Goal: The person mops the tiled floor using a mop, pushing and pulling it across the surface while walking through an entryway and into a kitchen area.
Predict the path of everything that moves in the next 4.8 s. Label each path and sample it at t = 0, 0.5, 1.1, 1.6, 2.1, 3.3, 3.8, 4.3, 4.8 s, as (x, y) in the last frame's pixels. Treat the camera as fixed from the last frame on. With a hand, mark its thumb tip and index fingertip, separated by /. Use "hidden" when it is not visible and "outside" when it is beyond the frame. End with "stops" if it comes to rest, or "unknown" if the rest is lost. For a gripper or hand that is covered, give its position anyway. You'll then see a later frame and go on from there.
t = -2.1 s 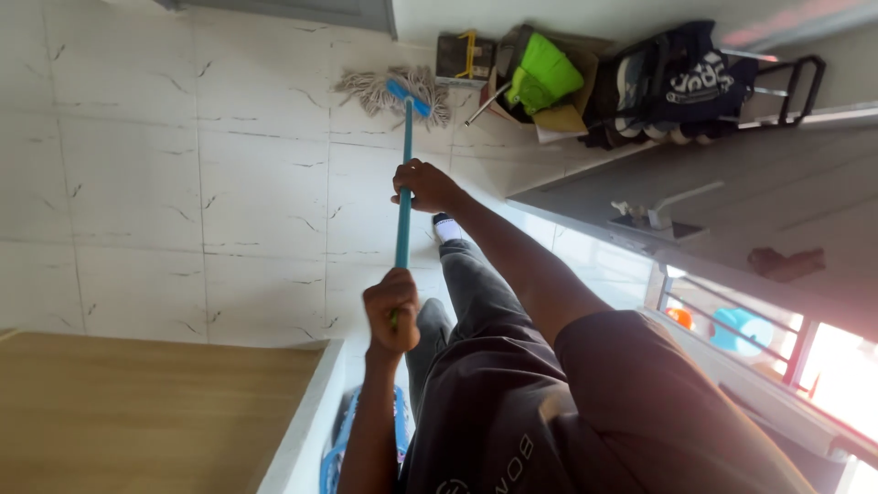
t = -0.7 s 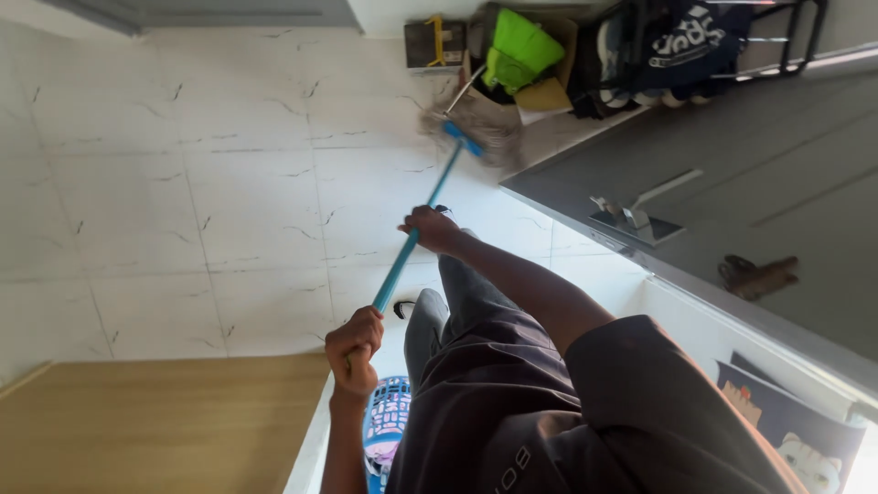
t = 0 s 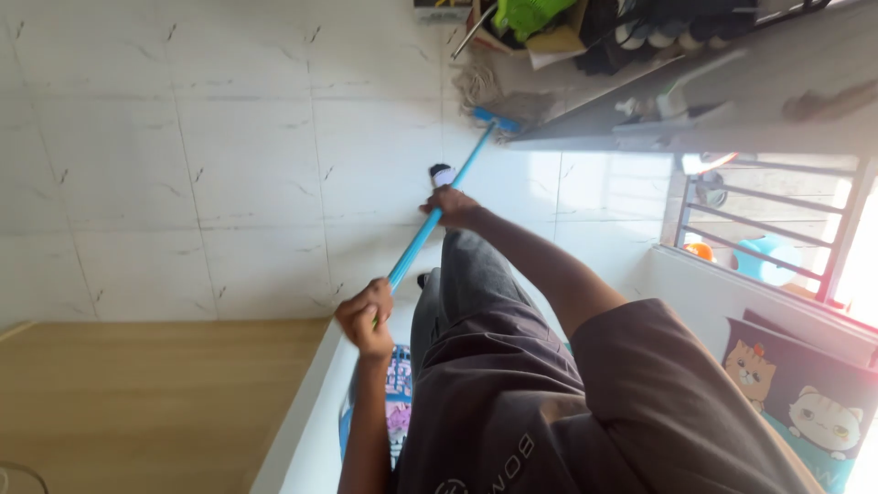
blue-handled string mop: (427, 231) (354, 285) (368, 153) (368, 185) (413, 386) (483, 342) (467, 474) (531, 376) (729, 236)
left hand: (373, 306)/(374, 314) (363, 437)/(379, 423) (359, 232)/(382, 236) (346, 279)/(372, 272) (444, 474)/(449, 459) (504, 462)/(515, 448) outside outside/(584, 483) (796, 315)/(766, 322)
right hand: (420, 211)/(429, 212) (348, 310)/(362, 310) (369, 157)/(387, 156) (370, 183)/(381, 174) (411, 378)/(419, 363) (460, 305)/(469, 298) (457, 438)/(466, 420) (493, 346)/(503, 334) (672, 213)/(682, 211)

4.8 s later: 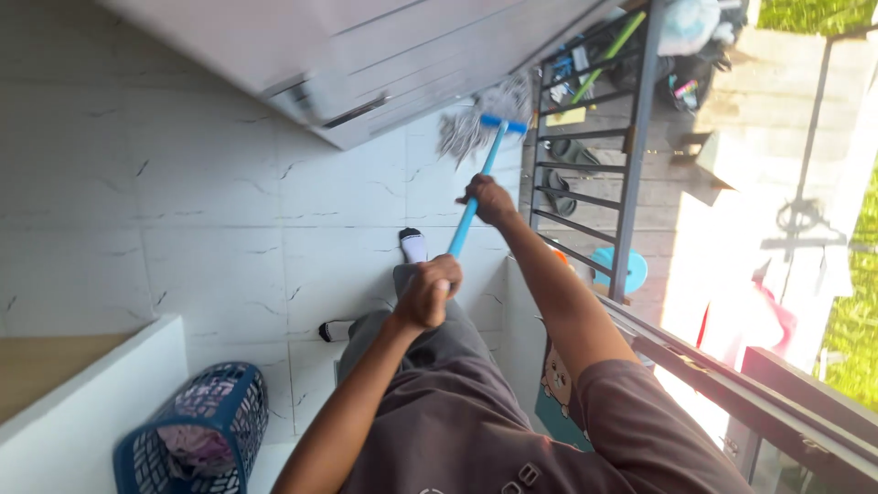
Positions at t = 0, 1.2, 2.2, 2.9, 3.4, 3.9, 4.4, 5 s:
blue-handled string mop: (468, 215) (319, 381) outside (339, 343) (286, 417) (221, 470) (352, 337) (505, 233)
left hand: (446, 281)/(444, 294) outside outside (337, 471)/(336, 468) outside outside (363, 476)/(353, 470) (557, 334)/(542, 335)
right hand: (458, 202)/(470, 201) (331, 336)/(332, 332) outside/(311, 483) (346, 304)/(355, 295) (306, 377)/(312, 367) (246, 436)/(253, 420) (343, 313)/(352, 302) (474, 216)/(480, 212)

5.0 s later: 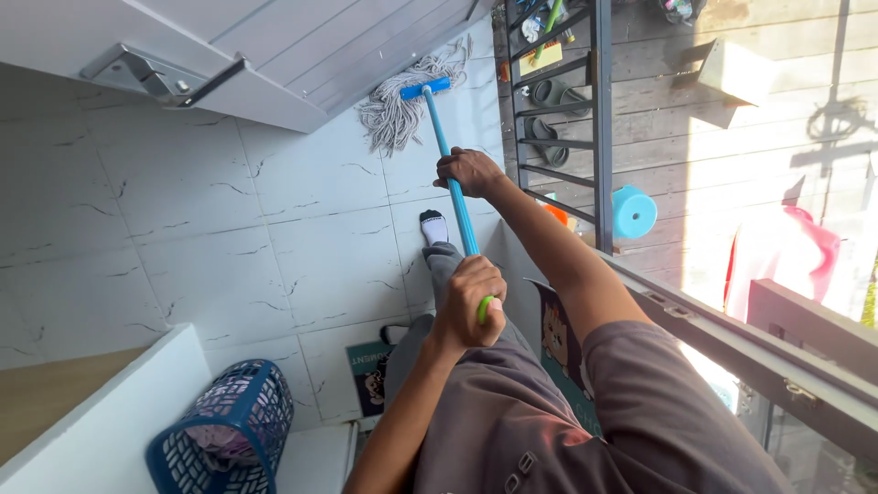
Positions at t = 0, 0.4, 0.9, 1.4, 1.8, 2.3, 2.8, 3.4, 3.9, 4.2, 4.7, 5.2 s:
blue-handled string mop: (457, 199) (448, 282) (454, 330) (458, 184) (453, 190) (458, 337) (454, 269) (457, 185) (364, 366) (325, 481) (322, 456) outside
left hand: (498, 302)/(488, 304) (461, 397)/(443, 390) (447, 454)/(422, 439) (452, 281)/(442, 289) (461, 296)/(455, 301) (468, 470)/(454, 462) (459, 386)/(451, 395) (476, 277)/(476, 289) (377, 489)/outside outside outside outside
right hand: (437, 185)/(444, 180) (428, 242)/(441, 245) (436, 291)/(444, 296) (436, 168)/(446, 172) (431, 175)/(441, 173) (432, 299)/(443, 302) (428, 242)/(439, 241) (443, 180)/(450, 170) (359, 332)/(367, 323) (344, 439)/(340, 421) (340, 395)/(335, 387) (354, 467)/(346, 458)

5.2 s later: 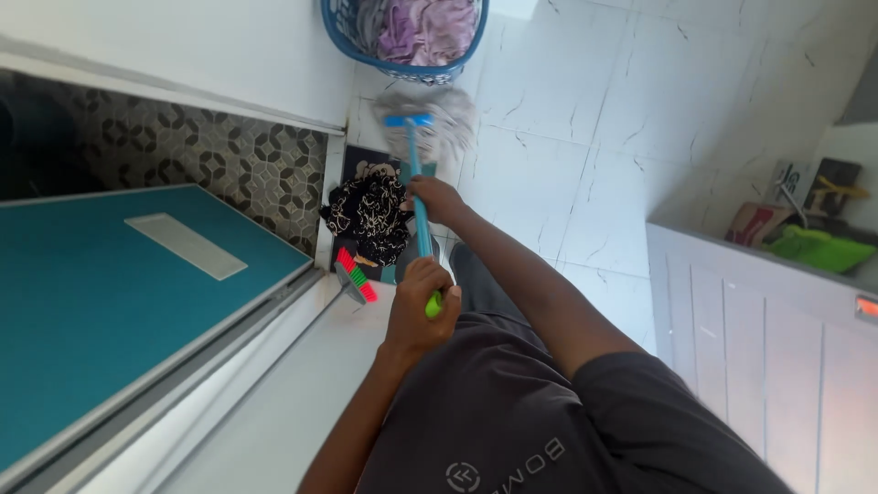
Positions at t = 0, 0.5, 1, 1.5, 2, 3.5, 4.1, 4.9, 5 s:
blue-handled string mop: (420, 215) (459, 203) (507, 112) (555, 233) (486, 351) (440, 348) (535, 394) (676, 329) (675, 322)
left hand: (454, 289)/(446, 294) (479, 278)/(467, 286) (519, 179)/(505, 179) (578, 262)/(562, 247) (513, 397)/(508, 371) (435, 419)/(424, 400) (495, 460)/(489, 445) (702, 438)/(683, 422) (711, 443)/(692, 428)
right hand: (404, 206)/(414, 199) (445, 205)/(453, 196) (484, 113)/(494, 109) (532, 206)/(529, 212) (477, 314)/(465, 316) (432, 301)/(424, 308) (528, 352)/(523, 354) (638, 279)/(630, 282) (630, 273)/(624, 276)

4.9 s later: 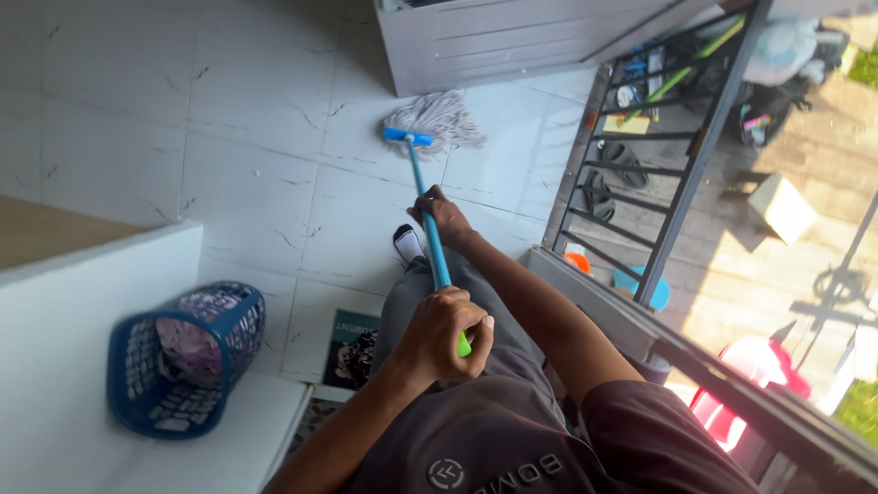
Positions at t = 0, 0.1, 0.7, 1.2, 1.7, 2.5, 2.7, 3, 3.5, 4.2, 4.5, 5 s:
blue-handled string mop: (431, 231) (418, 242) (428, 265) (322, 451) (281, 489) (197, 282) (245, 275) (337, 293) (350, 329) (485, 248) (541, 208) (514, 303)
left hand: (488, 322)/(465, 344) (489, 322)/(468, 344) (475, 346)/(474, 361) outside outside (182, 348)/(176, 371) (217, 347)/(212, 370) (237, 393)/(246, 399) (260, 484)/outside (479, 333)/(474, 334) (557, 282)/(545, 283) (531, 361)/(513, 365)
right hand: (409, 212)/(416, 212) (396, 230)/(405, 227) (418, 239)/(424, 232) (338, 404)/(342, 394) (307, 445)/(317, 430) (240, 268)/(242, 261) (282, 261)/(285, 252) (375, 257)/(382, 251) (370, 277)/(378, 277) (470, 228)/(480, 226) (514, 191)/(521, 187) (484, 275)/(490, 273)

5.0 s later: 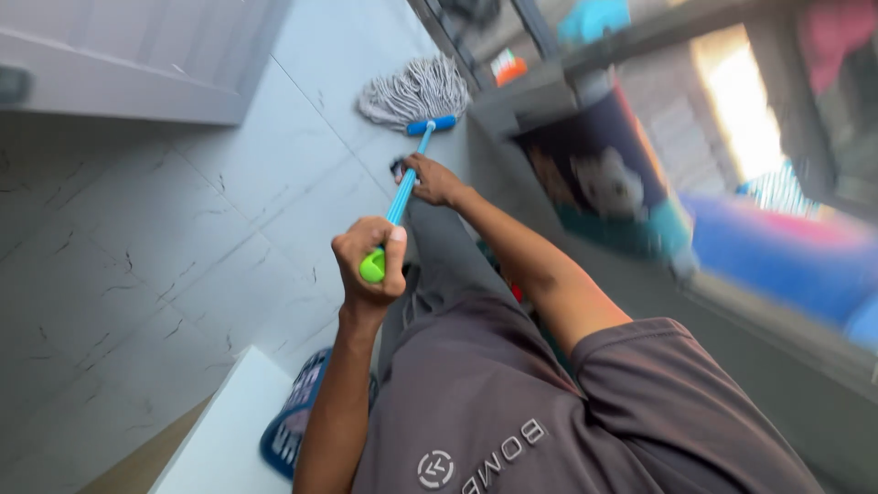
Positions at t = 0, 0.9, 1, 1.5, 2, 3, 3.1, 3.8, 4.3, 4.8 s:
blue-handled string mop: (407, 185) (567, 318) (561, 318) (456, 404) outside (639, 370) (661, 365) (673, 362) (658, 365) (658, 365)
left hand: (397, 232)/(392, 250) (595, 366)/(586, 369) (588, 364)/(581, 367) (501, 474)/(497, 487) outside outside outside (537, 466)/(535, 449) (447, 456)/(447, 444) (283, 418)/(290, 407)
right hand: (398, 183)/(405, 175) (519, 285)/(527, 284) (516, 285)/(524, 282) (439, 333)/(446, 326) (428, 432)/(419, 427) (594, 336)/(591, 335) (616, 330)/(615, 330) (685, 333)/(679, 328) (572, 281)/(578, 263) (344, 315)/(327, 296)

